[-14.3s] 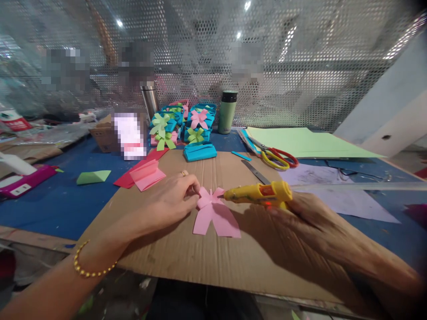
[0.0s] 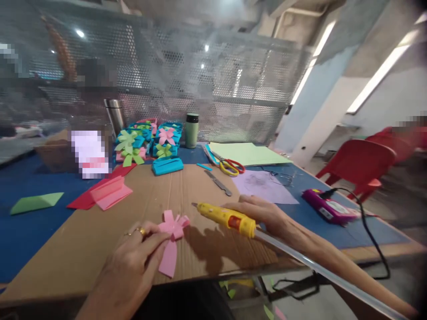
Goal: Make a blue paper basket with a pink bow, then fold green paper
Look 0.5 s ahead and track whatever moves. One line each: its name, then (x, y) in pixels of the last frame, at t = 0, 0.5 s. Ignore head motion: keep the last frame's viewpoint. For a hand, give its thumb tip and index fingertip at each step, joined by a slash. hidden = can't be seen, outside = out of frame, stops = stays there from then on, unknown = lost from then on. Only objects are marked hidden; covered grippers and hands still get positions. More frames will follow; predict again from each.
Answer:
yellow hot glue gun: (230, 219) (265, 191)
left hand: (162, 242)/(171, 237) (155, 224)/(151, 220)
right hand: (239, 228)/(221, 216) (277, 202)/(265, 191)

